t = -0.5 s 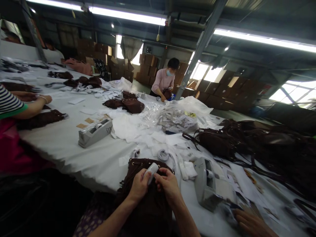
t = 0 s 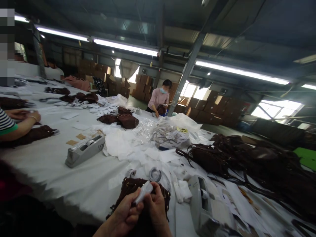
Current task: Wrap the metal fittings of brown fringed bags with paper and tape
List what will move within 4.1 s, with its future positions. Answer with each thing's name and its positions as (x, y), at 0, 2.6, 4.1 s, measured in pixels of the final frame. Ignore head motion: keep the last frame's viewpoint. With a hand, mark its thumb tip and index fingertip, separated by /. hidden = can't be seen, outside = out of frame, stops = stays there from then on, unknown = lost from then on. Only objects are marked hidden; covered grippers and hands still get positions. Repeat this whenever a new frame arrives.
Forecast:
brown fringed bag: (138, 205) (106, 119) (106, 119)
brown fringed bag: (208, 157) (208, 157) (214, 148)
left hand: (141, 185)/(145, 195) (126, 144)/(123, 145) (145, 181)/(145, 175)
right hand: (146, 191)/(149, 184) (184, 219)/(181, 214) (221, 140)/(222, 143)

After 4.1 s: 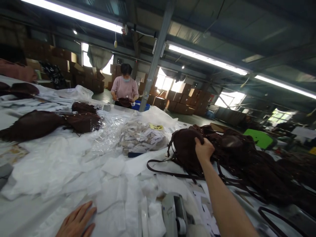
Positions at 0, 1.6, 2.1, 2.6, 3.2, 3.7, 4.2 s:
brown fringed bag: (189, 150) outside hidden hidden hidden outside hidden
left hand: (91, 224)/(95, 210) outside/(110, 225) unknown

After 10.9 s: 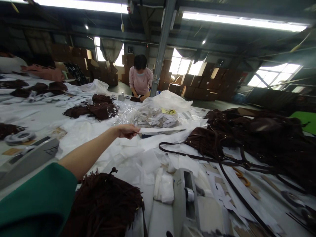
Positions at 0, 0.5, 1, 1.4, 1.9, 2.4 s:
white paper strip: (157, 130) (122, 161) outside outside outside outside
left hand: (145, 135)/(140, 136) outside outside outside outside outside

